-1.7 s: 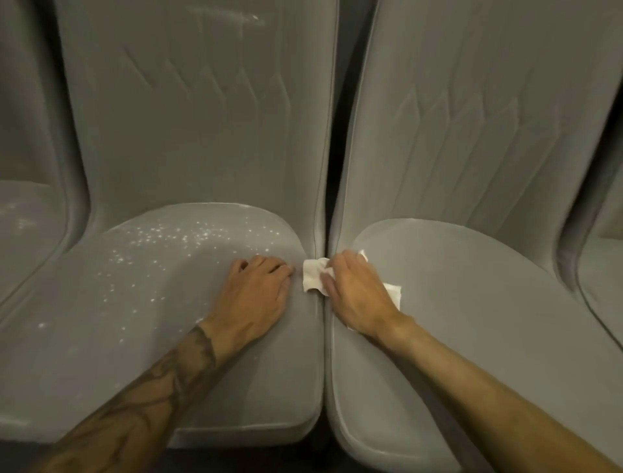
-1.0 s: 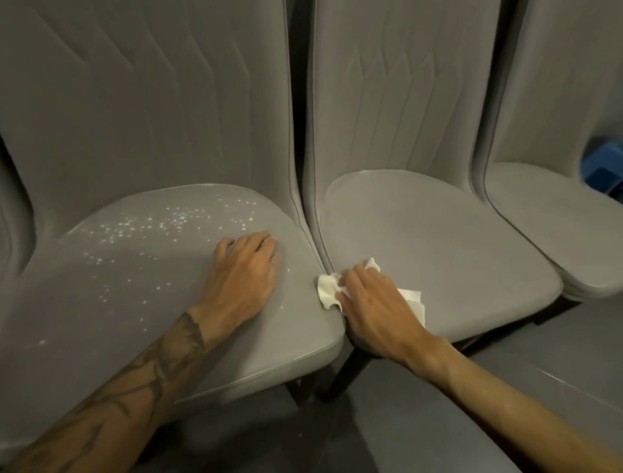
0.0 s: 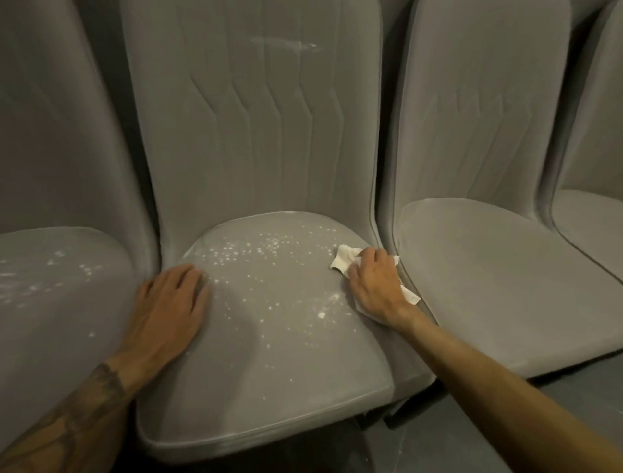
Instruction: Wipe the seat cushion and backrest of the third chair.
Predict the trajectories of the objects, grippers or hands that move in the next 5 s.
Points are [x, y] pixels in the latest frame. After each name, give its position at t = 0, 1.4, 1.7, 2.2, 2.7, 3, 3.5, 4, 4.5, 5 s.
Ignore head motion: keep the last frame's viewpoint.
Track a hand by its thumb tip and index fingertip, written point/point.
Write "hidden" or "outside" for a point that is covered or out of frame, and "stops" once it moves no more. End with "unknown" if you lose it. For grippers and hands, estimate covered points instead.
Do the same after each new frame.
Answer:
white paper wipe: [353, 261] [311, 221] [305, 228] [319, 231] [316, 260] [343, 262] [331, 289] [318, 319] [312, 309] [316, 265]
left hand: [203, 291]/[200, 284] [189, 283]/[190, 270] stops
right hand: [358, 269]/[362, 273] [315, 220]/[322, 222] [307, 226]/[312, 227] [322, 230]/[329, 230] [317, 259]/[323, 260] [346, 262]/[353, 266] [332, 294]/[338, 297] [323, 322]/[326, 327] [315, 311]/[318, 316] [323, 263]/[328, 268]

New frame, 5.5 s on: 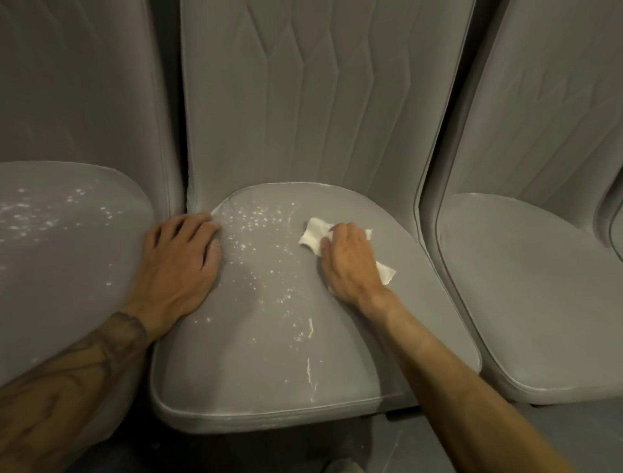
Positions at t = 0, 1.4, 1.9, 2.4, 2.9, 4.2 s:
white paper wipe: [324, 237] [312, 210] [299, 196] [263, 204] [235, 218] [210, 248]
left hand: [212, 244]/[215, 232] [212, 244]/[214, 231] [211, 244]/[214, 230] [212, 243]/[214, 232] [207, 242]/[211, 234] [171, 268]/[170, 263]
right hand: [327, 239]/[333, 237] [314, 210]/[320, 210] [304, 194]/[308, 192] [266, 203]/[270, 202] [239, 217]/[243, 215] [211, 243]/[213, 240]

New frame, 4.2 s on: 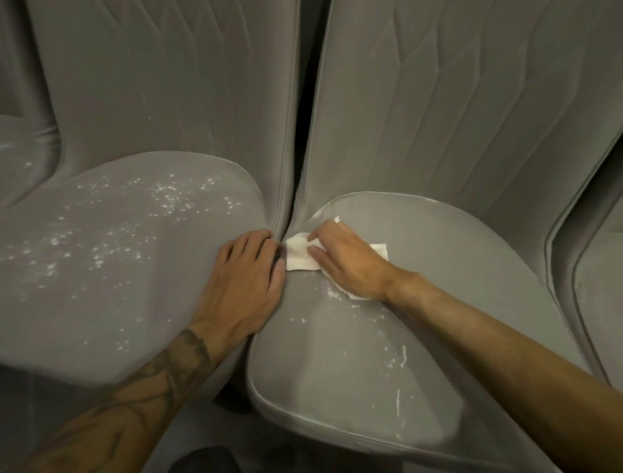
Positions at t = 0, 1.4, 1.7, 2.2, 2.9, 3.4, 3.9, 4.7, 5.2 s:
white paper wipe: [311, 251] [379, 251] [352, 272] [407, 273] [356, 352] [395, 330] [387, 256] [300, 250] [295, 260]
left hand: [276, 263]/[274, 258] [276, 264]/[273, 254] [275, 264]/[274, 255] [275, 266]/[274, 254] [276, 265]/[273, 254] [276, 265]/[273, 256] [276, 264]/[274, 257] [250, 278]/[254, 273] [241, 280]/[246, 275]
right hand: [313, 246]/[314, 243] [385, 249]/[390, 245] [359, 271]/[361, 263] [414, 272]/[417, 269] [365, 354]/[364, 353] [408, 332]/[407, 336] [396, 257]/[403, 259] [306, 248]/[312, 243] [299, 257]/[306, 250]

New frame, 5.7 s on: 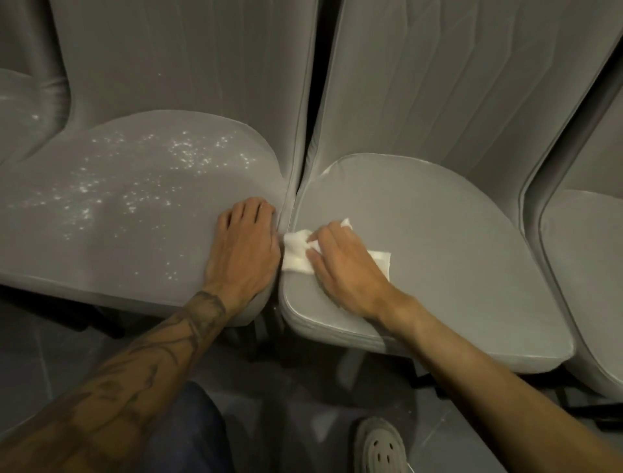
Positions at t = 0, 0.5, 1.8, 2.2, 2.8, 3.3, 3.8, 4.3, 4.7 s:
white paper wipe: [308, 252] [313, 303] [359, 314] [371, 321] [348, 313] [309, 304] [457, 322] [572, 326] [398, 311]
right hand: [313, 249]/[315, 245] [314, 304]/[315, 296] [362, 318]/[367, 321] [373, 323]/[380, 324] [349, 312]/[358, 317] [311, 306]/[318, 307] [461, 320]/[465, 331] [592, 329]/[582, 341] [414, 315]/[412, 321]

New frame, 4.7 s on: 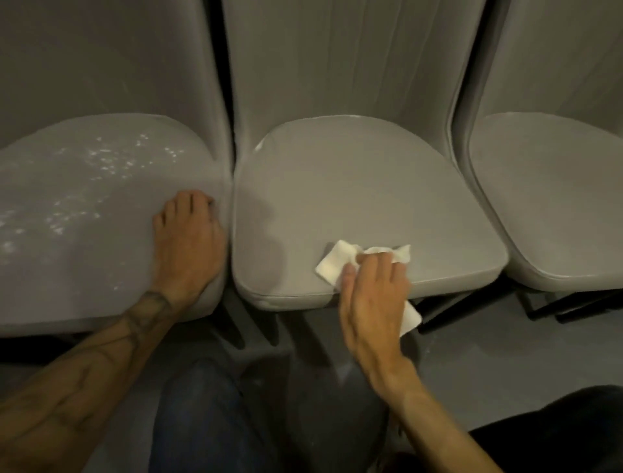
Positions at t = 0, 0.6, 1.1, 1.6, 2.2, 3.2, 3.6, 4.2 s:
white paper wipe: [348, 263] [233, 265] [258, 155] [373, 128] [383, 120] [348, 116] [325, 117] [339, 115]
left hand: [207, 220]/[205, 209] [207, 223]/[206, 212] [221, 202]/[209, 207] [243, 163]/[231, 162] stops
right hand: [360, 263]/[363, 269] [243, 268]/[243, 265] [263, 156]/[272, 156] [382, 130]/[386, 131] [393, 129]/[394, 124] [362, 121]/[357, 113] [339, 122]/[334, 115] [348, 123]/[345, 116]

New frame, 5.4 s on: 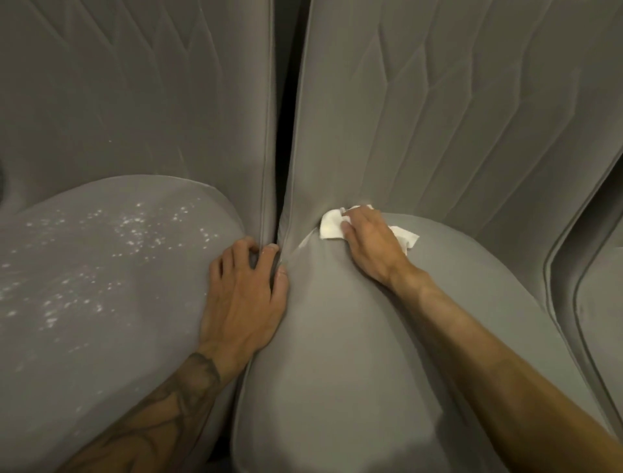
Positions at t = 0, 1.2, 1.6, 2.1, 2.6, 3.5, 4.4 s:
white paper wipe: [341, 223] [312, 254] [311, 253] [287, 268] [267, 325] [453, 113] outside
left hand: [276, 270]/[268, 254] [266, 277]/[267, 258] [254, 281]/[266, 255] [242, 287]/[264, 261] [251, 294]/[260, 264] [351, 84]/[334, 15] [357, 36]/outside
right hand: [346, 225]/[344, 221] [319, 252]/[311, 246] [318, 253]/[311, 245] [297, 267]/[290, 259] [275, 328]/[267, 319] [458, 129]/[457, 106] outside

